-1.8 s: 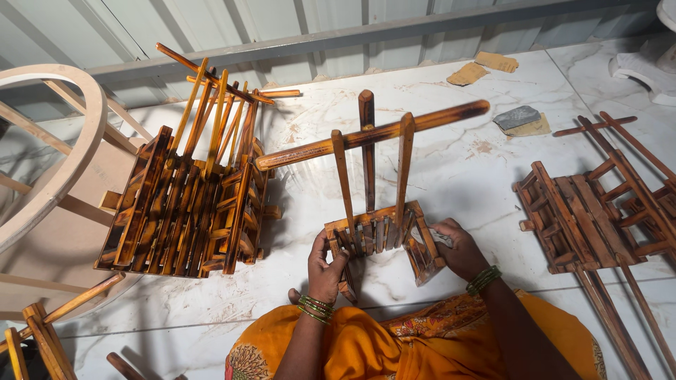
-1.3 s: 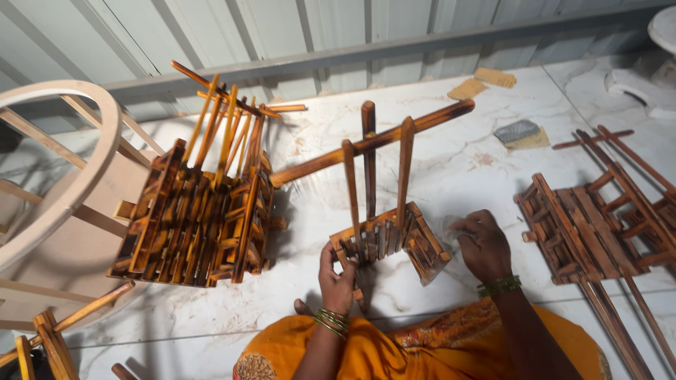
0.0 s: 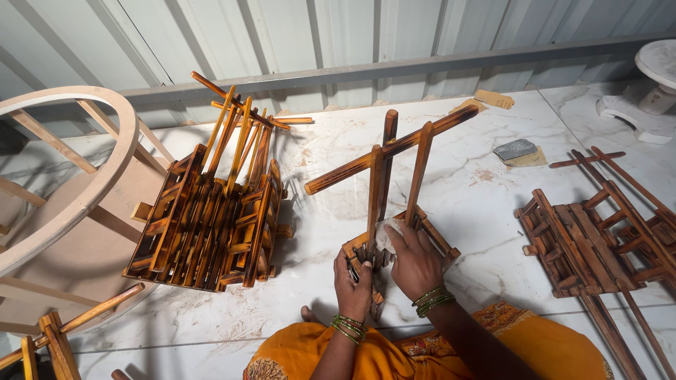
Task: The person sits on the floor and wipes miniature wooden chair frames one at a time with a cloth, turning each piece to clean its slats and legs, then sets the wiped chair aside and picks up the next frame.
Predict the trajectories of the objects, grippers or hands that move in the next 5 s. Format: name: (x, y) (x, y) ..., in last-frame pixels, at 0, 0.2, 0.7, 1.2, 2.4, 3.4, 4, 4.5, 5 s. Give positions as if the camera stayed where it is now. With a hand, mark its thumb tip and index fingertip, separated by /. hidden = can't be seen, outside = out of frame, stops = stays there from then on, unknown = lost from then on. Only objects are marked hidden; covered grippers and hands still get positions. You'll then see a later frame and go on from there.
miniature varnished wooden frame with long poles: (391, 216) (390, 219) (392, 226) (390, 227) (391, 230) (376, 228) (365, 224) stops
small grey-white cloth: (387, 234) (385, 247) (368, 281) (371, 288) (393, 311) (421, 277) (428, 264) (415, 282) (398, 316)
left hand: (366, 264)/(347, 245) (365, 263)/(347, 245) (341, 253)/(355, 251) (345, 254)/(356, 252) (357, 259)/(357, 249) (349, 262)/(334, 246) (348, 259)/(333, 246) (348, 261)/(339, 269) (360, 263)/(345, 242)
right hand: (406, 255)/(390, 227) (402, 255)/(384, 237) (387, 277)/(363, 277) (395, 281)/(367, 278) (420, 314)/(404, 305) (434, 290)/(428, 276) (437, 274)/(435, 261) (423, 294)/(420, 280) (404, 314)/(395, 303)

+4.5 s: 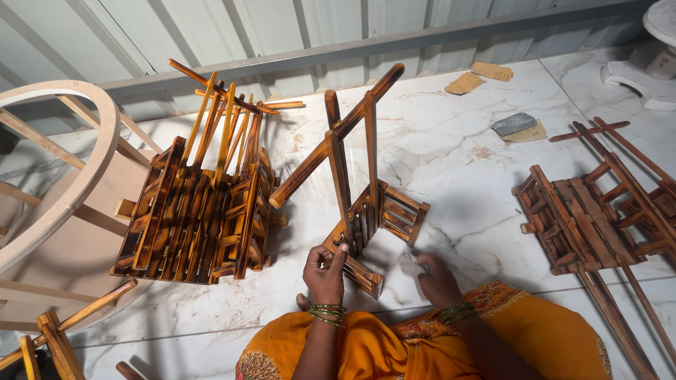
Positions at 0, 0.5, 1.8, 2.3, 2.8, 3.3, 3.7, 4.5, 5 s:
miniature varnished wooden frame with long poles: (359, 209) (356, 210) (356, 207) (356, 209) (357, 210) (358, 211) (357, 211) (355, 216) (369, 219)
small grey-white cloth: (413, 264) (396, 298) (418, 248) (411, 251) (414, 263) (400, 275) (396, 281) (404, 256) (418, 237)
left hand: (342, 247)/(334, 255) (354, 249)/(338, 228) (371, 264)/(378, 243) (371, 267)/(379, 244) (373, 266)/(378, 243) (374, 265)/(378, 243) (373, 266)/(377, 243) (356, 255)/(350, 246) (374, 264)/(365, 260)
right hand: (421, 276)/(418, 262) (402, 296)/(394, 285) (420, 256)/(420, 244) (412, 265)/(405, 246) (412, 266)/(412, 252) (401, 280)/(395, 258) (407, 282)/(391, 268) (416, 259)/(409, 238) (430, 257)/(418, 234)

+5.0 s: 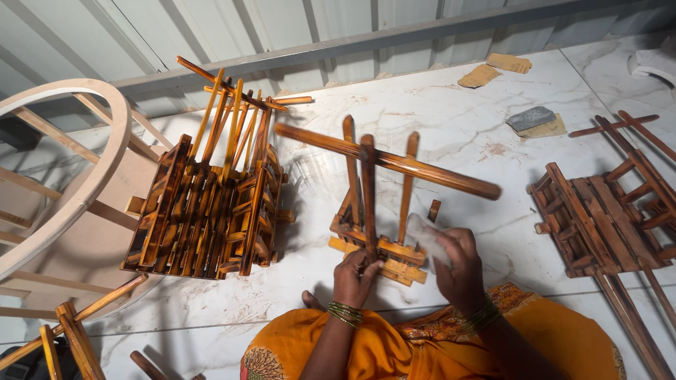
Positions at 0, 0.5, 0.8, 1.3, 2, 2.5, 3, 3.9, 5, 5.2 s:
miniature varnished wooden frame with long poles: (376, 216) (380, 216) (387, 214) (389, 217) (380, 217) (393, 210) (392, 210) (394, 208) (396, 211) (402, 208)
small grey-white cloth: (426, 236) (433, 243) (403, 261) (404, 275) (427, 265) (420, 256) (411, 275) (423, 267) (381, 302) (410, 248)
left hand: (381, 262)/(372, 258) (390, 270)/(374, 268) (391, 272)/(382, 264) (393, 273)/(383, 263) (354, 259)/(333, 241) (371, 263)/(364, 251) (379, 264)/(365, 252) (379, 261)/(369, 245) (358, 259)/(347, 227) (357, 259)/(354, 225)
right hand: (438, 257)/(426, 233) (448, 270)/(436, 257) (413, 276)/(405, 266) (421, 286)/(409, 274) (427, 274)/(428, 253) (416, 257)/(424, 236) (415, 279)/(413, 274) (426, 263)/(423, 247) (405, 306)/(382, 289) (422, 269)/(409, 244)

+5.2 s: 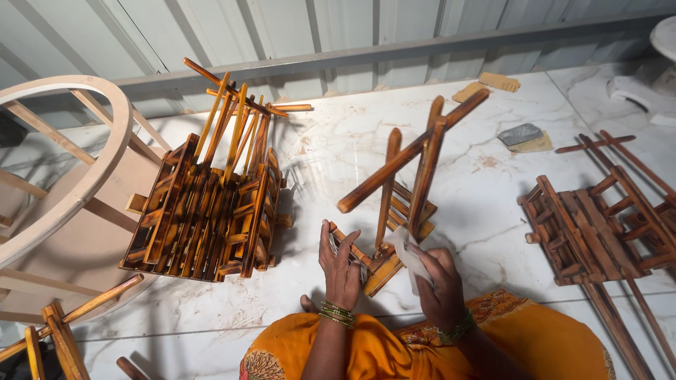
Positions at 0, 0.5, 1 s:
small grey-white cloth: (409, 254) (403, 245) (455, 203)
left hand: (356, 264)/(353, 230) (381, 274)/(361, 231) (374, 271)/(363, 234)
right hand: (420, 275)/(408, 250) (415, 265)/(406, 241) (456, 227)/(456, 209)

